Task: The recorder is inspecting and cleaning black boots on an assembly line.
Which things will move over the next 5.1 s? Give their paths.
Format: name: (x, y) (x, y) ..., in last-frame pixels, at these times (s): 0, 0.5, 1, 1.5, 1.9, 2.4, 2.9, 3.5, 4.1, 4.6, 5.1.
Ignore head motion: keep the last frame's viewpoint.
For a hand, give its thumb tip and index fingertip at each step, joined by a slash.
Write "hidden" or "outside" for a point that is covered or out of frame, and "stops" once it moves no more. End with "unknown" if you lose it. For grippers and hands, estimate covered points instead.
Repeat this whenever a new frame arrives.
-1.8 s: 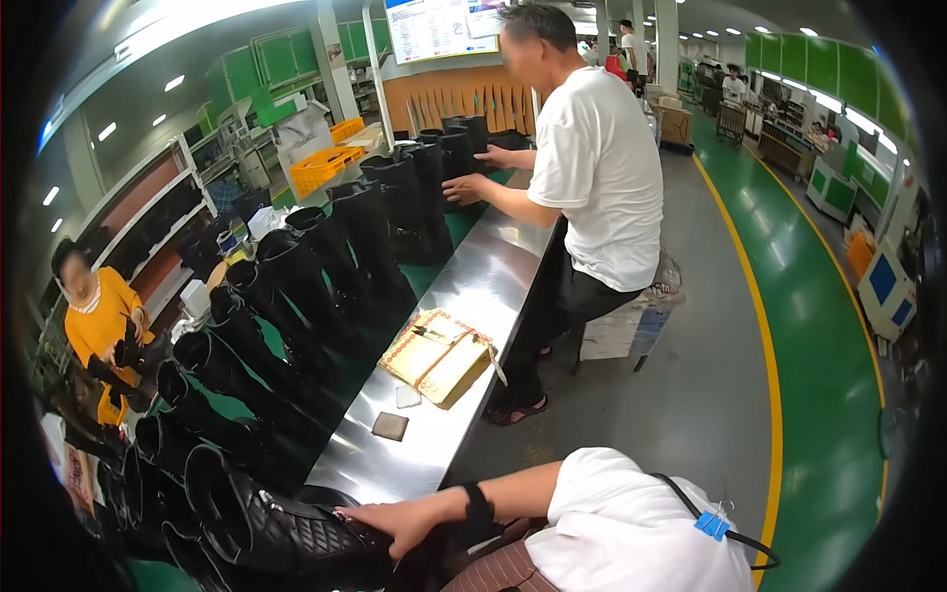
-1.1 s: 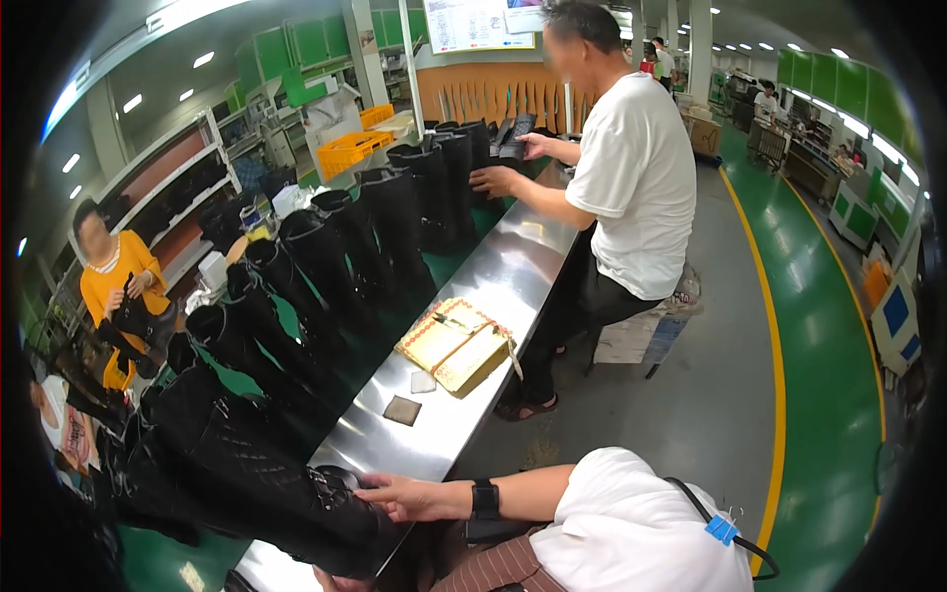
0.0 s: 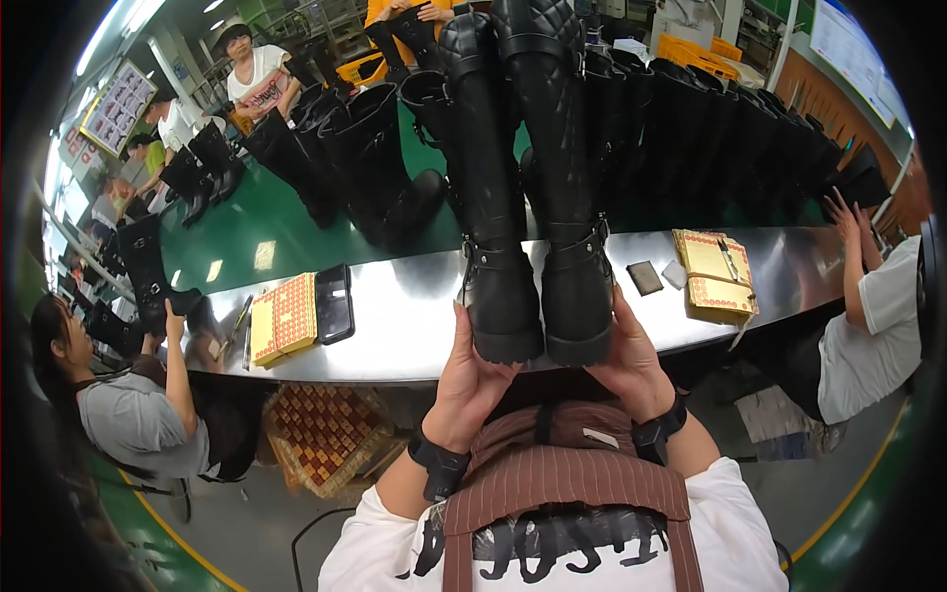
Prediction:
black quilted tall boot, left foot: (485, 200) (477, 202) (483, 197) (488, 211) (528, 223) (484, 212) outside (472, 71) (477, 80) (460, 48) (460, 48)
black quilted tall boot, right foot: (562, 192) (553, 195) (562, 193) (598, 221) (625, 313) (533, 270) outside (506, 74) (508, 71) (503, 41) (503, 41)
left hand: (449, 305)/(498, 293) (443, 313)/(490, 298) (449, 322)/(498, 308) (488, 323)/(501, 291) (463, 293)/(494, 282) (457, 296)/(495, 283) (398, 267)/(428, 260) (374, 284)/(393, 279) (379, 282)/(392, 280) (389, 280)/(401, 278) (385, 241)/(356, 228)
right hand: (617, 284)/(572, 281) (607, 290)/(569, 284) (592, 305)/(552, 298) (571, 353)/(614, 278) (650, 199)/(518, 1) (544, 152)/(530, 106) outside (513, 33)/(522, 25) (499, 45)/(504, 41) outside (633, 251)/(636, 240)

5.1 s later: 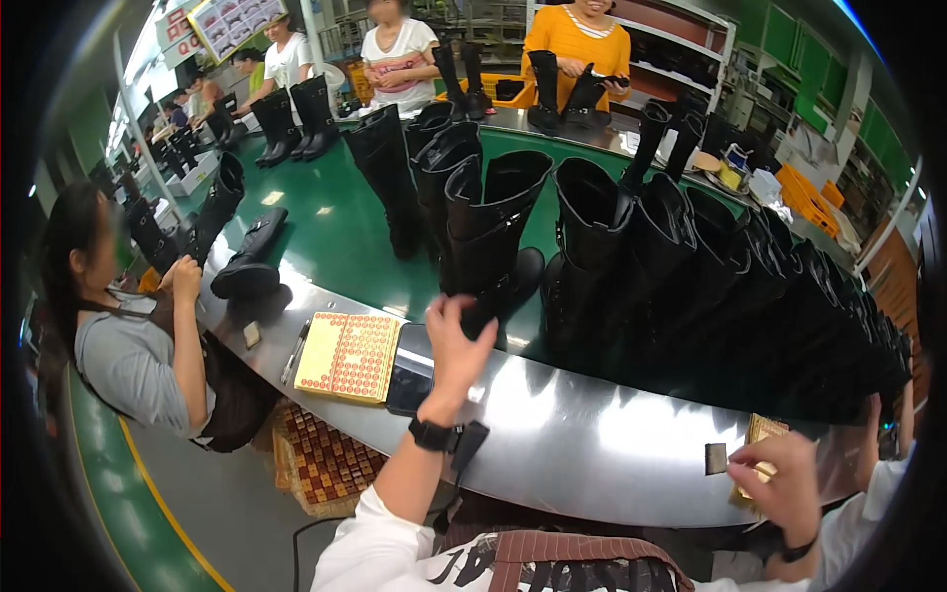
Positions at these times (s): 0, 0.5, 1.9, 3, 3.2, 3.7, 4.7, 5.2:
black quilted tall boot, left foot: (438, 200) (443, 201) (524, 367) (576, 450) (550, 464) (588, 379) (566, 377) (568, 378)
black quilted tall boot, right foot: (488, 240) (486, 224) (690, 403) (765, 421) stops
left hand: (493, 326)/(467, 298) (474, 199)/(458, 205) (539, 427)/(532, 407) (502, 580)/(537, 566) outside/(469, 591) (546, 430)/(458, 420) (548, 464)/(521, 431) (698, 466)/(706, 406)
right hand: (737, 473)/(744, 463) (642, 511)/(640, 507) (615, 479)/(646, 440) (591, 399)/(601, 371) (597, 399)/(590, 385) (604, 434)/(617, 409) (672, 454)/(666, 456) (767, 511)/(792, 499)

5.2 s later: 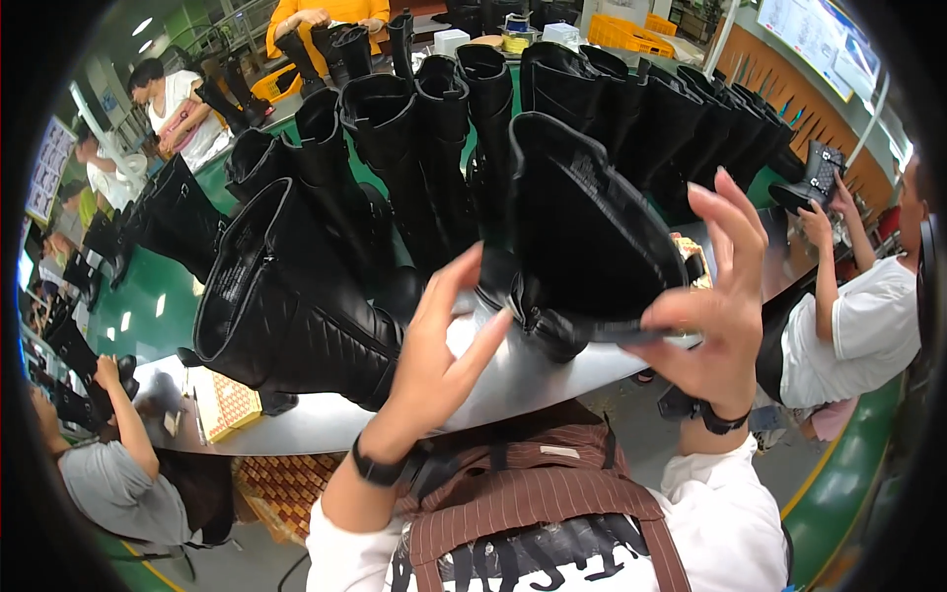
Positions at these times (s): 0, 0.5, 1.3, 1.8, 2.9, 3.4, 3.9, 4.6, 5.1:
black quilted tall boot, left foot: (303, 308) (303, 308) (303, 308) (303, 308) (348, 371) (316, 369) (343, 407) (444, 217) (354, 220)
black quilted tall boot, right foot: (584, 237) (606, 236) (603, 258) (597, 249) (580, 310) (618, 294) (447, 369) (579, 184) (508, 174)
left hand: (505, 324)/(475, 256) (546, 251)/(527, 205) (534, 325)/(537, 360) (418, 444)/(386, 433) (408, 398)/(433, 371) (435, 402)/(423, 364) (462, 383)/(432, 335) (393, 337)/(439, 309) (360, 370)/(397, 335)
right hand: (629, 340)/(652, 310) (650, 252)/(707, 222) (554, 360)/(562, 330) (551, 370)/(550, 320) (549, 373)/(505, 368) (524, 380)/(515, 348) (524, 282)/(499, 270) (586, 288)/(537, 288) (600, 299)/(553, 291)

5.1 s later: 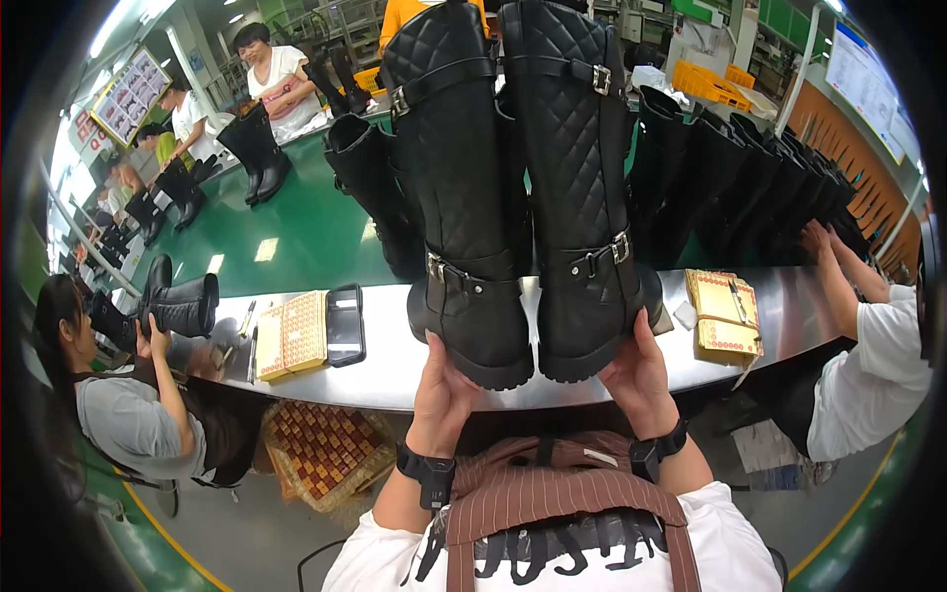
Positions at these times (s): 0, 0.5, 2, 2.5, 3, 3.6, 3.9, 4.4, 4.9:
black quilted tall boot, left foot: (456, 200) (464, 207) (546, 247) (630, 262) outside (522, 72) (515, 80) (513, 75) (486, 61)
black quilted tall boot, right foot: (580, 192) (580, 200) (616, 259) (671, 331) outside (552, 76) (537, 82) (540, 77) (545, 71)
left hand: (427, 331)/(463, 311) (429, 340)/(459, 312) (566, 389)/(583, 358) (560, 355)/(584, 337) (477, 282)/(517, 286) (405, 299)/(417, 293) stops
right hand: (643, 307)/(605, 296) (642, 317)/(605, 301) (649, 162)/(639, 91) (724, 214)/(685, 116) unknown

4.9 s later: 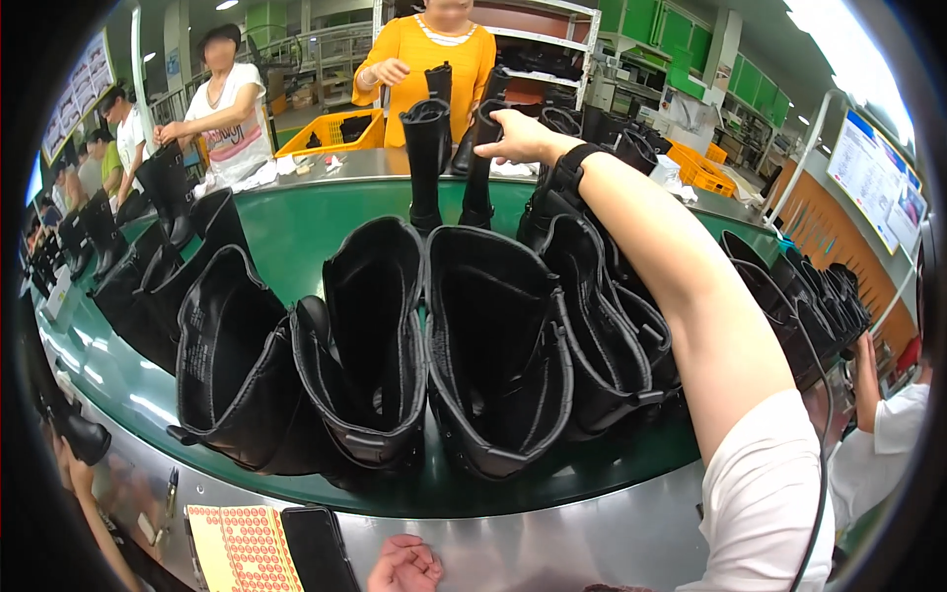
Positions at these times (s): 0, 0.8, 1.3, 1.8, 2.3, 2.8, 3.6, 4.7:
black quilted tall boot, right foot: (609, 181) (631, 171) stops
black quilted tall boot, left foot: (244, 367) (244, 367) (244, 367) (301, 404) (162, 367) hidden hidden hidden
black quilted tall boot, right foot: (365, 348) (365, 348) (365, 348) (383, 357) (251, 353) outside (705, 455) (781, 513)
left hand: (406, 555)/(415, 542) (412, 540)/(427, 527) (383, 517)/(344, 501) (423, 445)/(331, 440) (245, 380)/(230, 388) outside unknown
right hand: (477, 152)/(493, 126) (556, 78)/(533, 51) (714, 554)/(720, 551) (629, 567)/(627, 567) (620, 567)/(618, 567) outside (654, 554)/(661, 529) outside/(593, 583)

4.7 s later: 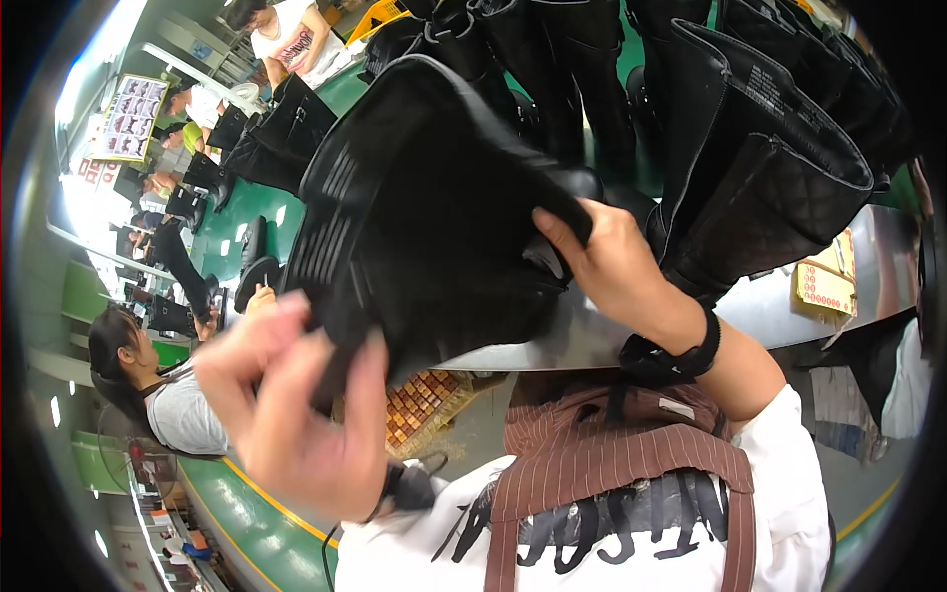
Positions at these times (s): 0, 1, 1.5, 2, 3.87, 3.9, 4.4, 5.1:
black quilted tall boot, left foot: (429, 229) (406, 246) (421, 254) (412, 251) (443, 236) stops
black quilted tall boot, right foot: (747, 170) (747, 170) (747, 170) (747, 170) (756, 182) (760, 186) (768, 202) (765, 194)
left hand: (376, 350)/(354, 315) (525, 335)/(465, 308) (530, 338)/(507, 319) (536, 339)/(497, 309) (639, 297)/(620, 256) (665, 264)/(641, 196) (709, 107)/(700, 73) (654, 272)/(645, 263)
right hand: (534, 230)/(544, 219) (534, 308)/(547, 305) (538, 314)/(551, 332) (487, 265)/(486, 293) (784, 362)/(827, 303) (785, 359)/(824, 308) (786, 340)/(816, 334) (843, 240)/(898, 242)

